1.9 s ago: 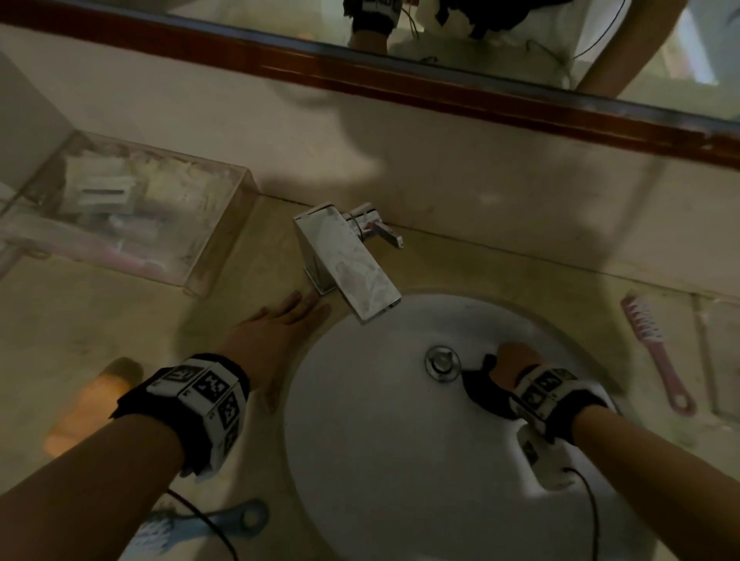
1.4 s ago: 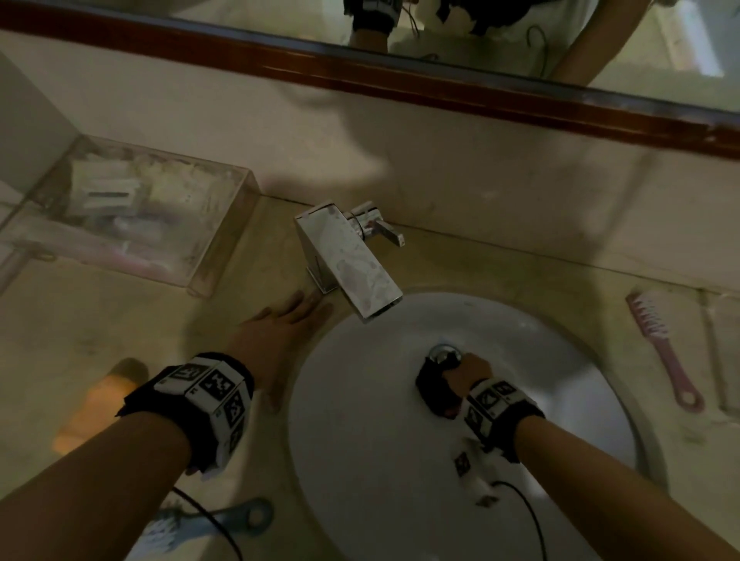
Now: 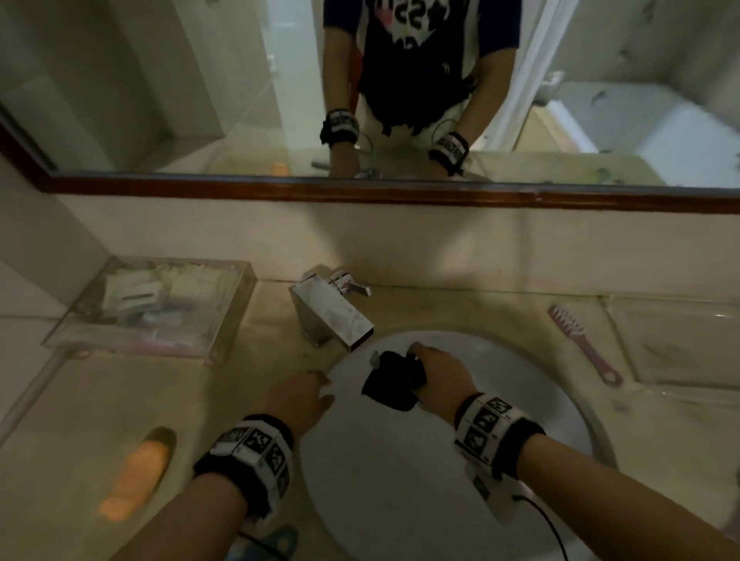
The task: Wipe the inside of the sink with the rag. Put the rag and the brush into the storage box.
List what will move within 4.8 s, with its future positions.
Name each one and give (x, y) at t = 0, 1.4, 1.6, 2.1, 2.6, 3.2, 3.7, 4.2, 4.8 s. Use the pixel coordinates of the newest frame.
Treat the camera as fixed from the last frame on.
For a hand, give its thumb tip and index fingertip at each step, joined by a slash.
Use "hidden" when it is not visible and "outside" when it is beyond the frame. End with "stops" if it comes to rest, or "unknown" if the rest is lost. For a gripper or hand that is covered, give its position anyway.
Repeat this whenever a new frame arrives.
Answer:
black rag: (393, 379) (550, 373) (568, 361) (704, 310) (683, 350) (678, 359) stops
blue handled brush: (266, 546) (266, 546) (266, 546) (266, 546) (266, 546) (266, 546) (266, 546) (266, 546) outside
left hand: (336, 397)/(330, 367) (562, 352)/(545, 320) (591, 389)/(542, 299) (717, 340)/(665, 260) (690, 367)/(661, 320) (678, 372)/(662, 336) (631, 359)/(620, 345) (343, 460)/(354, 441) (139, 512)/(116, 476)
right hand: (410, 375)/(409, 365) (564, 365)/(578, 357) (584, 359)/(596, 342) (733, 325)/(733, 298) (708, 347)/(704, 332) (691, 354)/(678, 337) (712, 365)/(711, 355) (473, 488)/(488, 497) (270, 555)/(260, 528)

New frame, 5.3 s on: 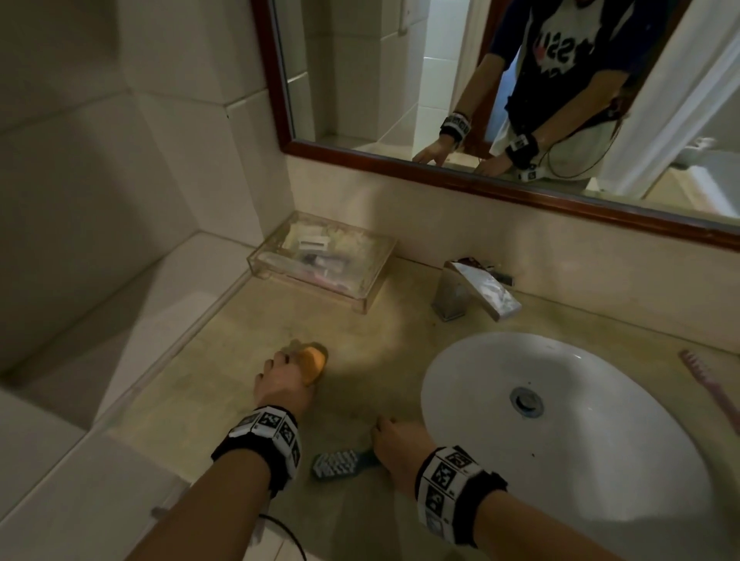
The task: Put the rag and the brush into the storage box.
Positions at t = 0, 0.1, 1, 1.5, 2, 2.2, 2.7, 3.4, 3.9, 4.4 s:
orange scrub brush: (305, 365) (306, 364) (378, 390) (630, 444) outside outside outside outside outside outside
blue handled brush: (353, 462) (353, 461) (471, 414) outside outside outside outside outside outside outside
left hand: (310, 374)/(296, 351) (310, 371)/(296, 351) (381, 389)/(362, 394) (600, 465)/(591, 424) outside outside outside outside outside outside
right hand: (391, 455)/(383, 436) (393, 456)/(385, 437) (495, 431)/(494, 401) outside outside outside outside outside outside outside

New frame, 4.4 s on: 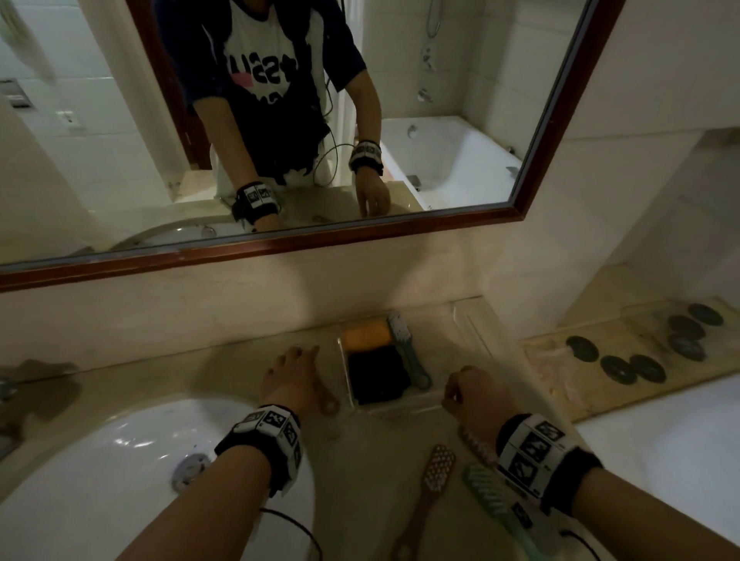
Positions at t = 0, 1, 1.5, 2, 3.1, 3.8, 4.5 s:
pink handled brush: (324, 396) (314, 427) (308, 410) (304, 382) (426, 342) stops
pink handled brush: (424, 501) (418, 473) (402, 485) (415, 413) (443, 352) (443, 351) (437, 339)
left hand: (321, 379)/(316, 339) (319, 422)/(298, 394) (305, 416)/(298, 400) (302, 379)/(295, 341) (423, 326)/(409, 301) (411, 344)/(392, 312) (460, 411)/(467, 394)
right hand: (440, 390)/(445, 388) (412, 445)/(435, 419) (385, 451)/(384, 414) (402, 404)/(394, 366) (438, 318)/(437, 294) (448, 330)/(447, 304) (502, 432)/(504, 416)

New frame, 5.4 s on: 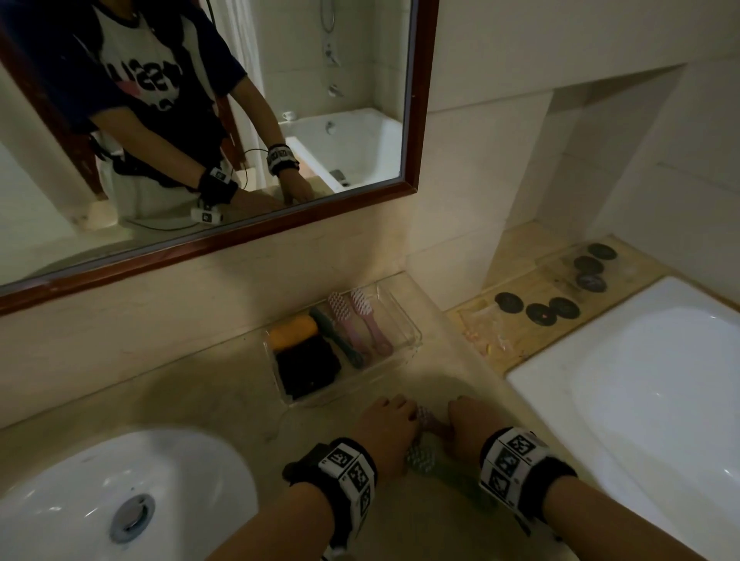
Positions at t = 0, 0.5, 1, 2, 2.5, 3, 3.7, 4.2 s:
pink handled brush: (437, 426) (433, 389) (390, 294) (377, 299) stops
green handled brush: (447, 474) (420, 412) (343, 318) (360, 334) (374, 326) (376, 327) (375, 358) (374, 356)
left hand: (404, 451)/(415, 413) (408, 406)/(406, 380) (324, 303)/(319, 280) (346, 318)/(330, 282) (338, 332)/(325, 291) (336, 331)/(320, 301) (310, 324)/(320, 299) (281, 331)/(287, 302)
right hand: (441, 432)/(449, 416) (443, 418)/(444, 397) (394, 324)/(405, 317) (376, 324)/(374, 312) (369, 331)/(376, 319) (368, 327)/(376, 320) (380, 328)/(373, 319) (375, 329)/(367, 321)

